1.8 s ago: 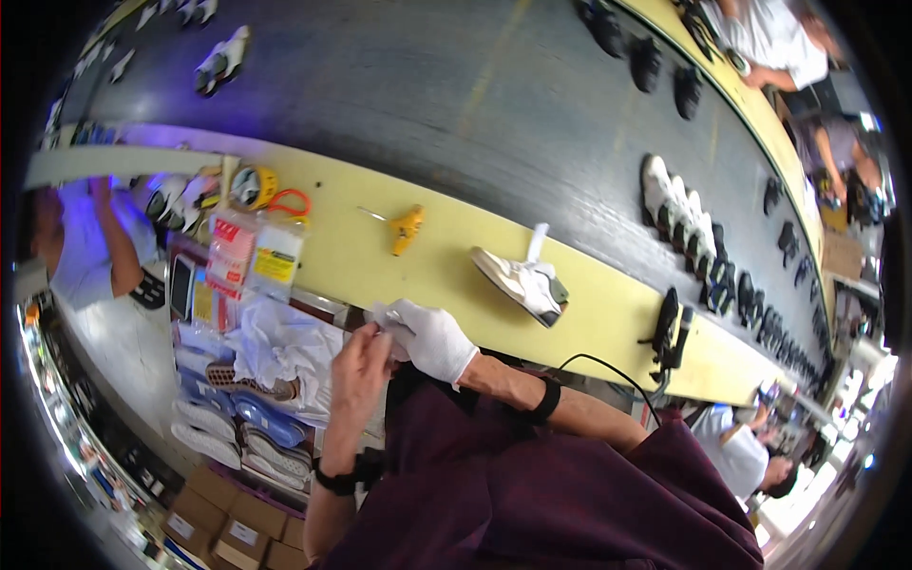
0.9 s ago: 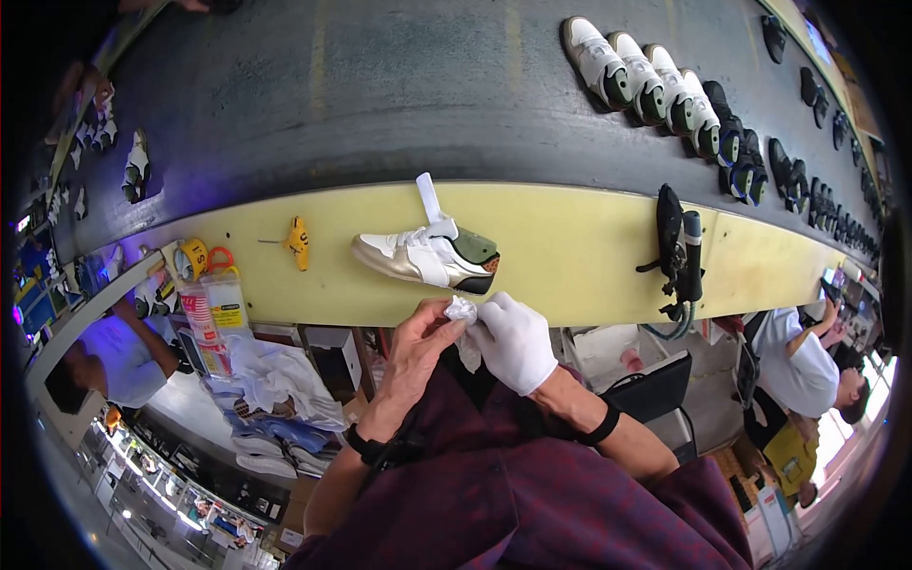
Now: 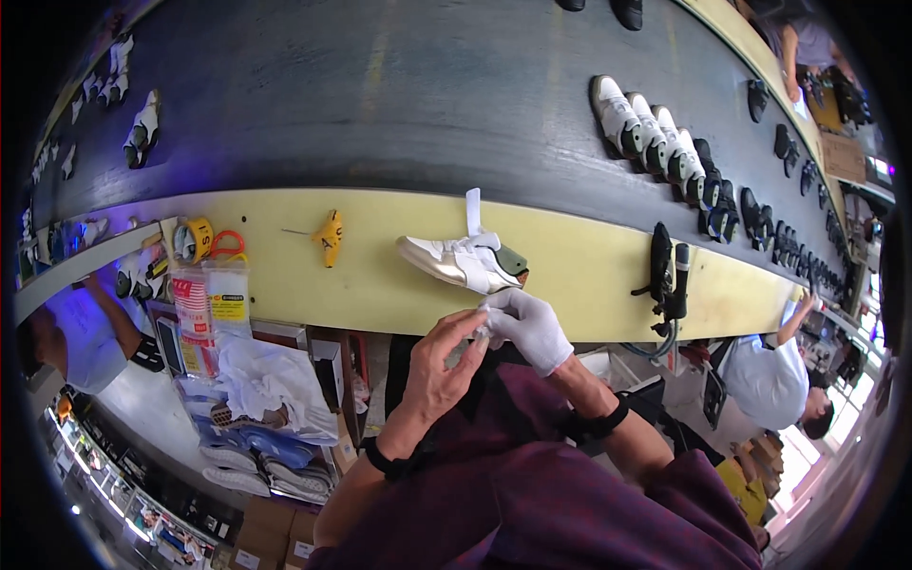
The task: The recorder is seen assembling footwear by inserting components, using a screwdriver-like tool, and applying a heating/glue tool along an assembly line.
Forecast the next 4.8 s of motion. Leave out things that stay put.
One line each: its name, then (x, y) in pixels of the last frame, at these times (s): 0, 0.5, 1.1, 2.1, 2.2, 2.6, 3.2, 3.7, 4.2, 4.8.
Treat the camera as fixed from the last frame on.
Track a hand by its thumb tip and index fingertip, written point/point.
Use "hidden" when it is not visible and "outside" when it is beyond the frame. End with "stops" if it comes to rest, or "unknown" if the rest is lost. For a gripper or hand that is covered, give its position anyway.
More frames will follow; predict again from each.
white strap sneaker with green last: (465, 264) (461, 261) (455, 266) (440, 262) (426, 266) (435, 265) (465, 255) (436, 232) (470, 265) (450, 262)
yellow-handled screwdriver tool: (329, 237) (329, 237) (329, 237) (329, 237) (329, 237) (329, 237) (329, 237) (293, 236) (540, 316) (512, 324)
left hand: (474, 341)/(471, 306) (455, 257)/(416, 243) (442, 269)/(424, 261) (422, 269)/(413, 259) (408, 272)/(396, 259) (413, 268)/(390, 254) (457, 267)/(435, 257) (458, 278)/(453, 274) (459, 206)/(427, 179) (426, 203)/(422, 183)
right hand: (489, 308)/(485, 309) (507, 265)/(515, 264) (490, 288)/(494, 283) (465, 287)/(486, 276) (457, 284)/(474, 274) (468, 281)/(480, 274) (478, 258)/(483, 249) (314, 228)/(306, 226) (532, 320)/(536, 316) (507, 332)/(506, 323)

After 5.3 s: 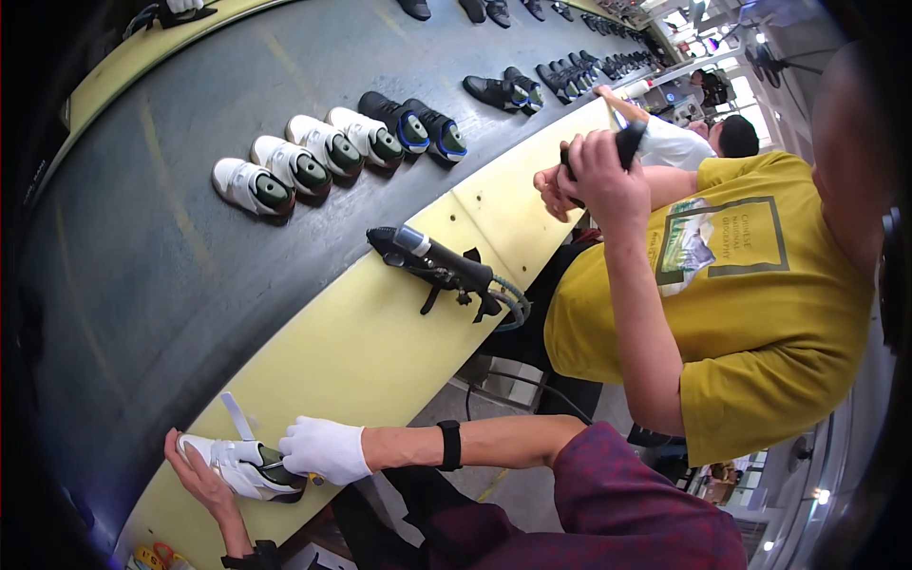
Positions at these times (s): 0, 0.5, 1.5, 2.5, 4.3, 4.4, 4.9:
yellow-handled screwdriver tool: (305, 472) (310, 452) (301, 442) (299, 447) (322, 473) (319, 470) (316, 469)
right hand: (315, 473)/(306, 470) (331, 450)/(319, 454) (316, 436)/(302, 437) (303, 438)/(295, 440) (341, 466)/(326, 469) (338, 463)/(324, 467) (326, 461)/(316, 463)

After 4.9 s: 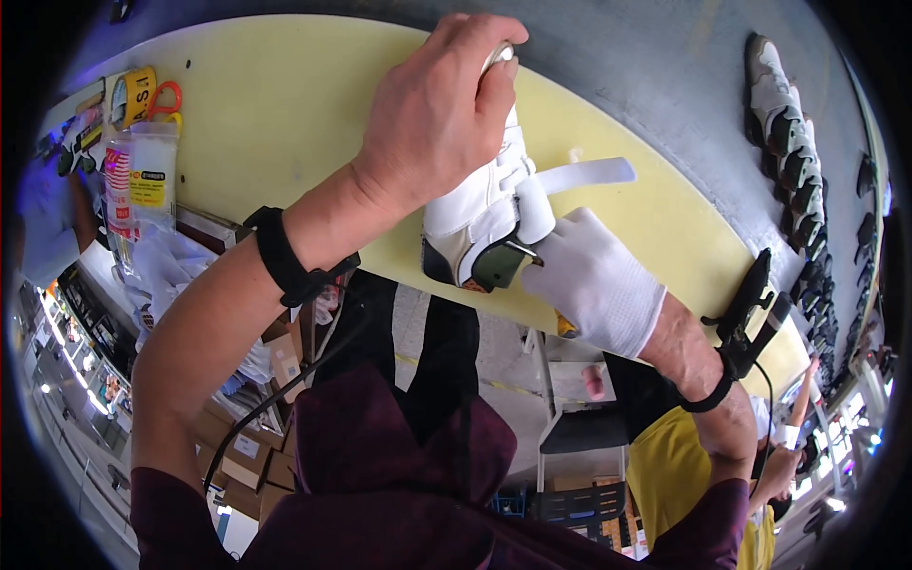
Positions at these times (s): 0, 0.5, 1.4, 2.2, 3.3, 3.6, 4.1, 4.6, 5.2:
white strap sneaker with green last: (487, 192) (488, 184) (481, 188) (480, 188) (471, 155) (477, 157) (471, 159) (481, 145) (472, 151)
yellow-handled screwdriver tool: (561, 313) (556, 288) (530, 299) (552, 274) (535, 258) (542, 258) (536, 258) (537, 258) (526, 264)
left hand: (502, 62)/(514, 33) (503, 66)/(513, 38) (507, 68)/(518, 39) (511, 66)/(528, 41) (459, 216)/(421, 152) (460, 222)/(432, 157) (457, 221)/(418, 172) (468, 214)/(423, 193) (457, 220)/(415, 166)
right hand: (548, 302)/(543, 292) (541, 287)/(538, 262) (511, 299)/(523, 285) (530, 276)/(534, 254) (514, 261)/(529, 245) (519, 259)/(532, 243) (513, 257)/(528, 245) (517, 260)/(530, 246) (510, 265)/(523, 251)

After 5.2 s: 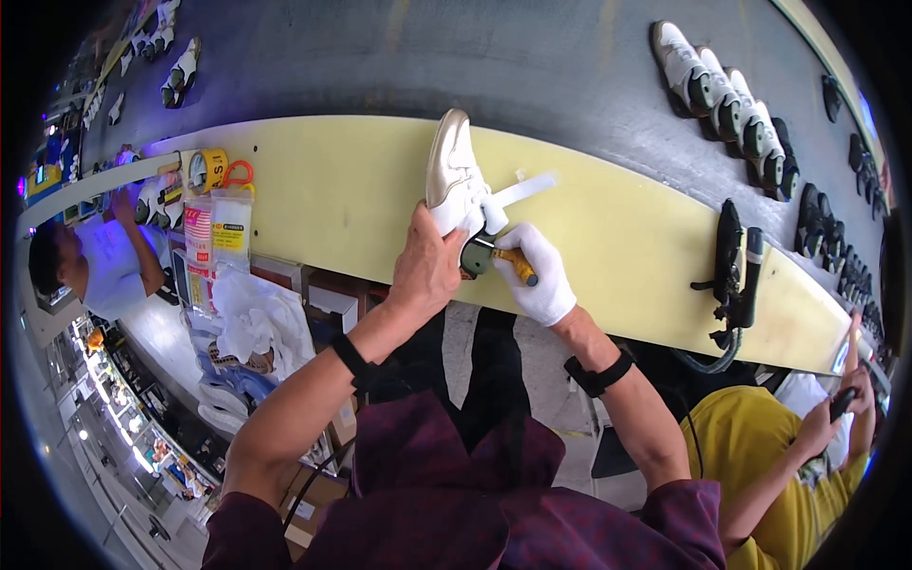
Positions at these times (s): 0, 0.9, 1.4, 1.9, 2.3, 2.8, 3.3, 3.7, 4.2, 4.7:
white strap sneaker with green last: (459, 188) (464, 190) (503, 176) (515, 168) (495, 198) (485, 202) (476, 197) (477, 201) (485, 196) (483, 194)
yellow-handled screwdriver tool: (512, 259) (557, 282) (291, 244) (285, 228) (281, 218) stops
black heating iron with hoses: (737, 271) (737, 271) (737, 271) (737, 271) (737, 271) (722, 251) (534, 221) (514, 228) (536, 228) (544, 220)
left hand: (457, 236)/(424, 205) (475, 230)/(437, 210) (518, 219)/(472, 200) (498, 257)/(508, 233) (517, 227)/(480, 212) (421, 143)/(396, 133) (445, 145)/(424, 143) (446, 157)/(432, 147) (429, 128)/(441, 148) (422, 112)/(442, 135)
right hand: (502, 265)/(506, 249) (547, 287)/(559, 270) (300, 259)/(286, 238) (274, 217)/(265, 196) (622, 220)/(651, 191) (711, 247)/(727, 246) (505, 248)/(539, 243) (483, 247)/(521, 255) (509, 249)/(542, 253) (522, 236)/(553, 244)

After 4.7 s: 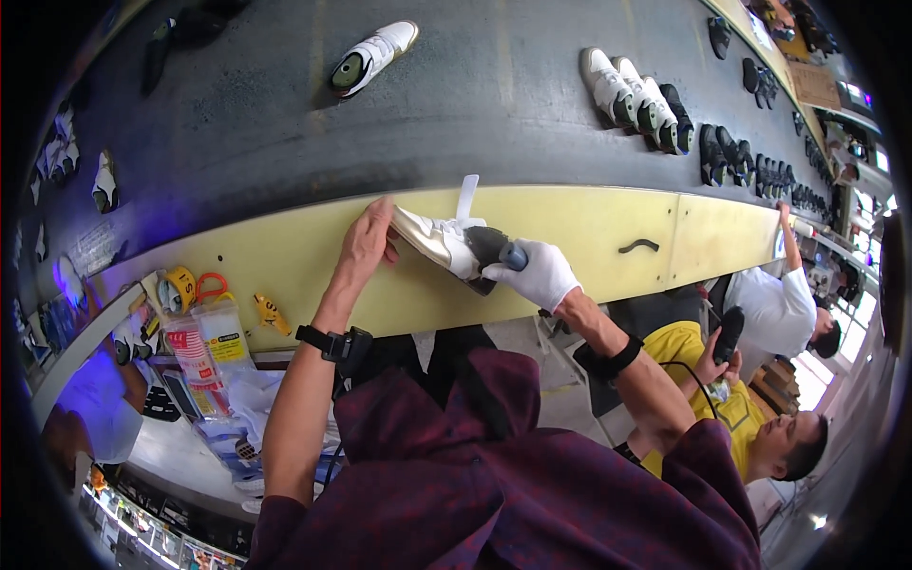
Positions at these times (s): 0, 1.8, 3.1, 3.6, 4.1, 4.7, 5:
white strap sneaker with green last: (443, 245) (435, 246) (443, 255) (452, 247) (440, 282) (598, 322) (635, 357)
black heating iron with hoses: (496, 251) (488, 256) (556, 216) (581, 194) (596, 227) stops
left hand: (379, 197)/(390, 202) (394, 212)/(384, 205) (391, 215)/(388, 211) (451, 267)/(438, 231) (446, 293)/(408, 262) (622, 328)/(585, 302) (657, 360)/(623, 349)
right hand: (486, 271)/(506, 265) (481, 279)/(500, 273) (541, 231)/(561, 229) (595, 211)/(608, 202) (458, 271)/(470, 265) (646, 321)/(650, 295) (663, 370)/(673, 333)

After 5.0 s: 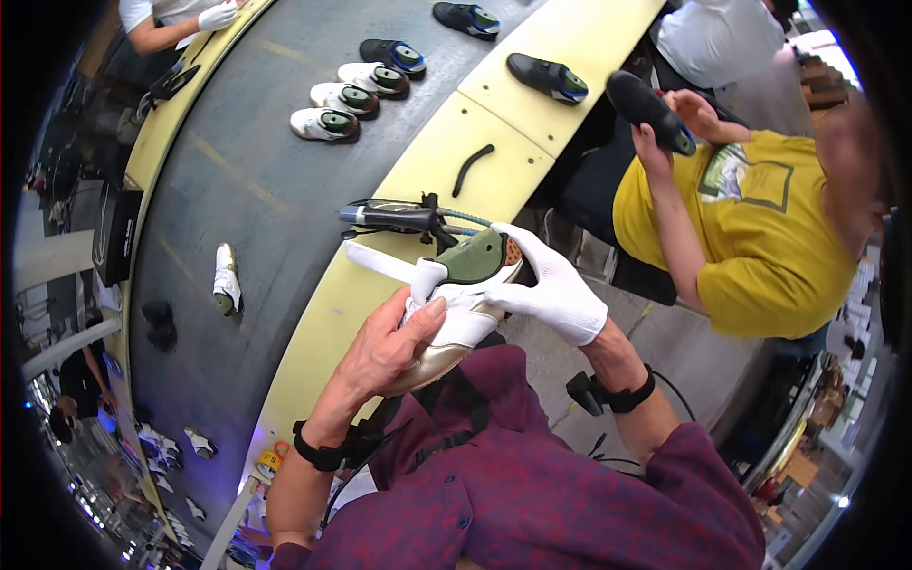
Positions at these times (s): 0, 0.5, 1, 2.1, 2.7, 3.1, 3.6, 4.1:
white strap sneaker with green last: (449, 308) (487, 310) (543, 269) (559, 213) (650, 140) stops
left hand: (438, 304)/(437, 310) (477, 306)/(459, 295) (555, 263)/(531, 257) (579, 192)/(544, 195) (444, 260)/(436, 250) (382, 327)/(362, 309) (401, 336)/(371, 313) (400, 337)/(371, 313)
right hand: (485, 293)/(494, 232) (503, 305)/(517, 248) (599, 251)/(607, 221) (601, 280)/(608, 255) (487, 327)/(483, 310) (453, 347)/(449, 329) (457, 355)/(454, 339) (439, 385)/(437, 371)

